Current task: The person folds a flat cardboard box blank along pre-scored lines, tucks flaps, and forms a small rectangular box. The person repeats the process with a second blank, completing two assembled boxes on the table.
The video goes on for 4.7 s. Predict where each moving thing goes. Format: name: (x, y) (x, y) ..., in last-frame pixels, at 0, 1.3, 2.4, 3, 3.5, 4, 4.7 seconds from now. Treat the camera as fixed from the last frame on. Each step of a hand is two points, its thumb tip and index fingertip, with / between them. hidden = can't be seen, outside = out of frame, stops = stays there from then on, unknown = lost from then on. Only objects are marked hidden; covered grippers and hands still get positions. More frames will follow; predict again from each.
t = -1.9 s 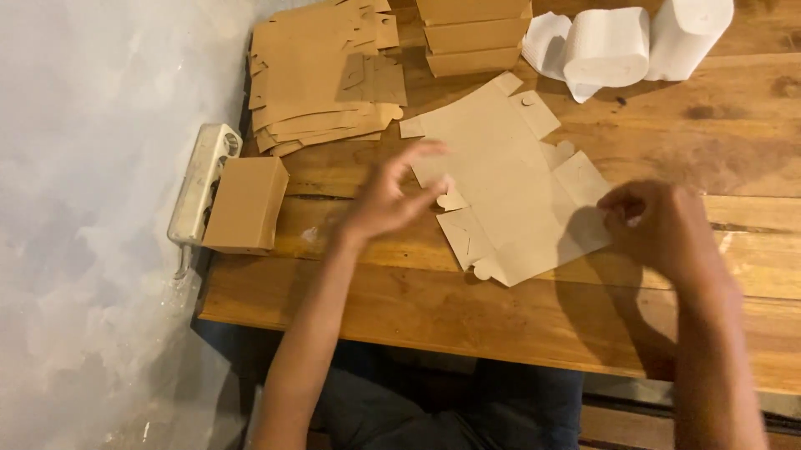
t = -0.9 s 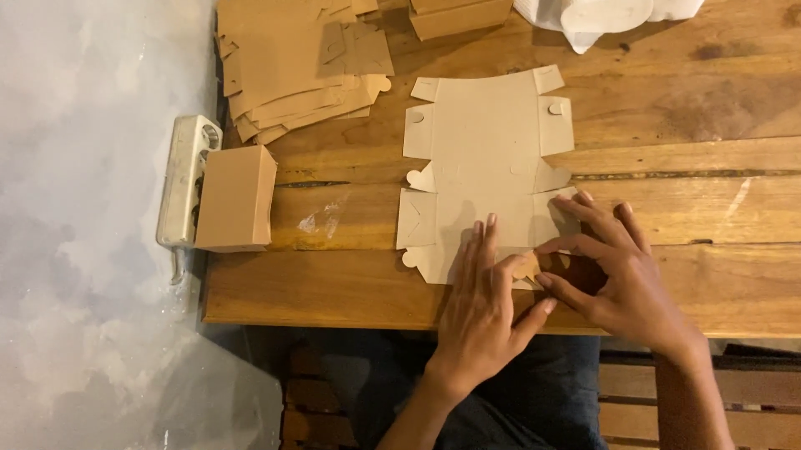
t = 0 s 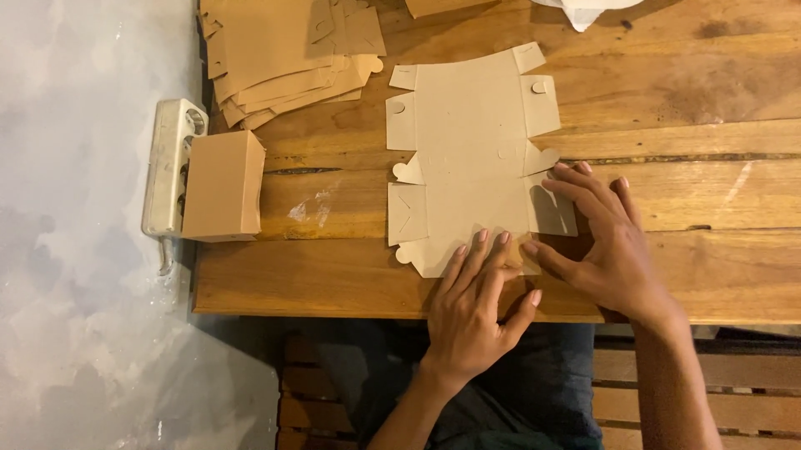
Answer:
right hand: (526, 247)/(542, 181) (528, 259)/(558, 170) (529, 259)/(554, 172) (525, 251)/(558, 170) (526, 252)/(557, 172) (535, 273)/(549, 178) (525, 242)/(552, 178)

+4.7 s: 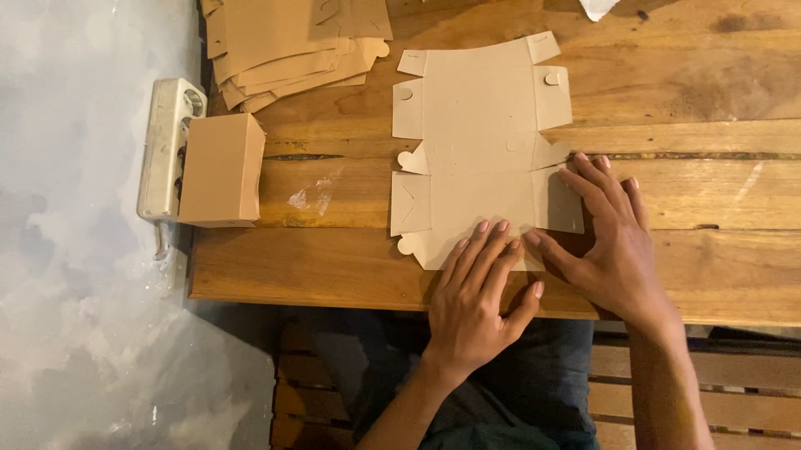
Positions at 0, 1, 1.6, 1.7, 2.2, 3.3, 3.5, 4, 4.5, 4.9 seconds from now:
left hand: (538, 285)/(521, 246) (537, 284)/(518, 244) (537, 283)/(519, 246) (535, 285)/(523, 247) (421, 289)/(399, 260) (436, 253)/(457, 193) (432, 263)/(458, 195) (437, 231)/(452, 196) (435, 253)/(453, 198) (436, 252)/(455, 196)
right hand: (530, 236)/(560, 171) (529, 226)/(556, 174) (533, 261)/(549, 178) (531, 255)/(549, 175) (534, 272)/(491, 204) (521, 268)/(450, 243) (520, 269)/(451, 244) (513, 270)/(449, 246) (498, 267)/(440, 244) (483, 263)/(442, 240)

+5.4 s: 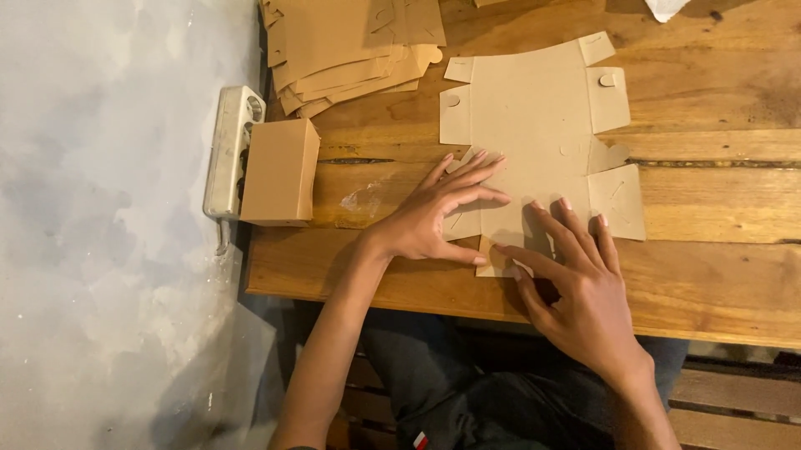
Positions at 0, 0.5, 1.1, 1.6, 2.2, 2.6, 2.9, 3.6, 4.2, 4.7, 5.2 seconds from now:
left hand: (490, 266)/(511, 206) (490, 259)/(511, 203) (491, 255)/(508, 201) (492, 249)/(511, 232) (479, 234)/(460, 235) (489, 229)/(476, 228) (509, 228)/(490, 222) (599, 280)/(567, 211) (597, 275)/(573, 206) stops
right hand: (518, 272)/(501, 250) (515, 271)/(500, 247) (516, 270)/(499, 246) (596, 278)/(553, 225) (620, 226)/(627, 223) (593, 227)/(619, 212) (577, 243)/(601, 215) (592, 235)/(622, 180) (595, 211)/(649, 123) (595, 202)/(647, 128) (588, 225)/(637, 131)

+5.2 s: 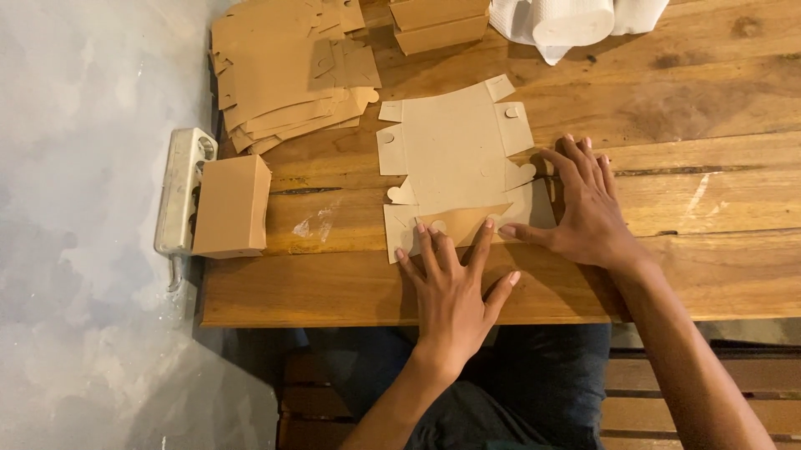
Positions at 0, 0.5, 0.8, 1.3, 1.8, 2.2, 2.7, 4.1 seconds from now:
left hand: (517, 274)/(490, 219) (517, 273)/(486, 220) (518, 276)/(488, 220) (517, 276)/(487, 220) (500, 283)/(464, 228) (415, 255)/(419, 223) (432, 249)/(412, 184) (423, 242)/(418, 197)
right hand: (506, 232)/(535, 152) (504, 209)/(544, 153) (507, 222)/(539, 154) (503, 229)/(532, 156) (506, 215)/(520, 148) (482, 218)/(435, 215) (469, 224)/(434, 232) (467, 221)/(432, 231)

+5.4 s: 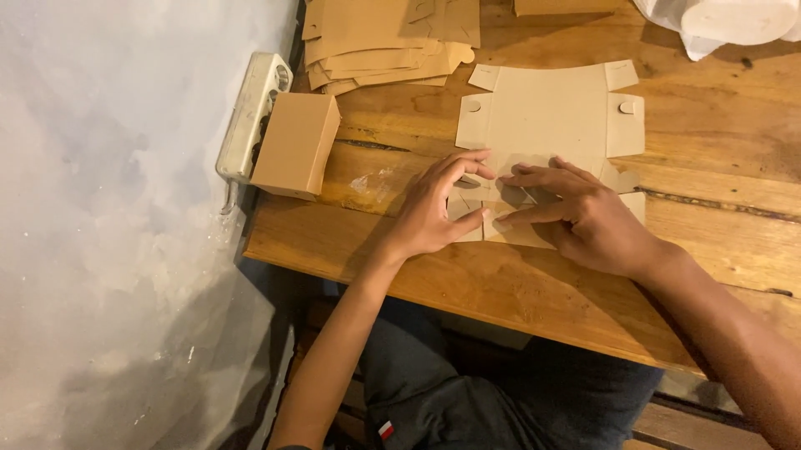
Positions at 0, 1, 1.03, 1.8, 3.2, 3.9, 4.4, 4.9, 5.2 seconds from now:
flat cardboard box blank: (547, 160) (546, 159) (547, 159) (551, 168) (549, 181) (571, 234) (559, 230) (528, 229) (524, 227)
left hand: (489, 213)/(489, 181) (486, 208)/(489, 186) (488, 210)/(490, 186) (487, 240)/(490, 238) (589, 282)/(579, 285) (547, 291)/(561, 171) (545, 293)/(568, 184) (525, 282)/(547, 177) (510, 276)/(534, 183)
right hand: (543, 219)/(500, 220) (547, 220)/(500, 220) (547, 217)/(500, 216) (627, 273)/(614, 239) (646, 214)/(671, 255) (687, 159)/(672, 177) (674, 131)/(667, 153) (630, 149)/(585, 158) (612, 159)/(573, 163)

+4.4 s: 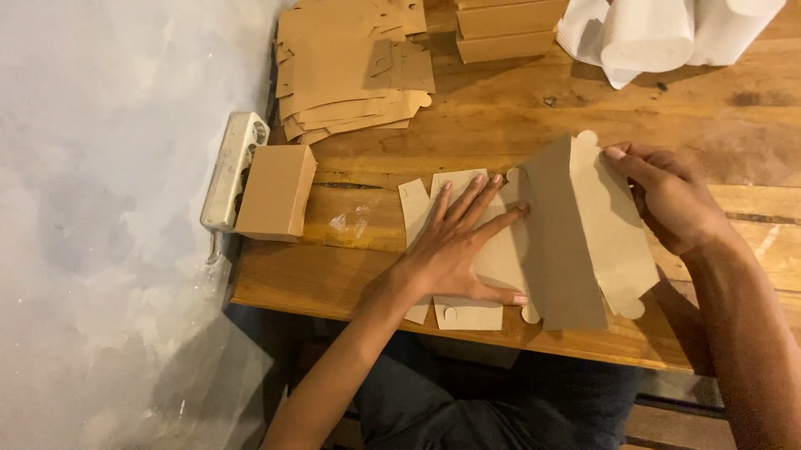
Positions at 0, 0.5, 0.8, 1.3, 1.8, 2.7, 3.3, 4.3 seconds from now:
flat cardboard box blank: (523, 247) (497, 249) (493, 248) (488, 249) (478, 247) (486, 252) (485, 250) (480, 246)
left hand: (517, 307)/(524, 206) (502, 299)/(507, 201) (487, 295)/(497, 207) (515, 284)/(506, 188) (503, 307)/(507, 191) (509, 317)/(499, 189) (511, 315)/(499, 189) (505, 310)/(499, 183)
right hand: (607, 152)/(604, 170) (571, 170)/(537, 181) (557, 181)/(527, 186) (543, 204)/(525, 200) (509, 320)/(509, 256) (504, 221)/(503, 173) (507, 147)/(514, 109) (512, 324)/(489, 268)

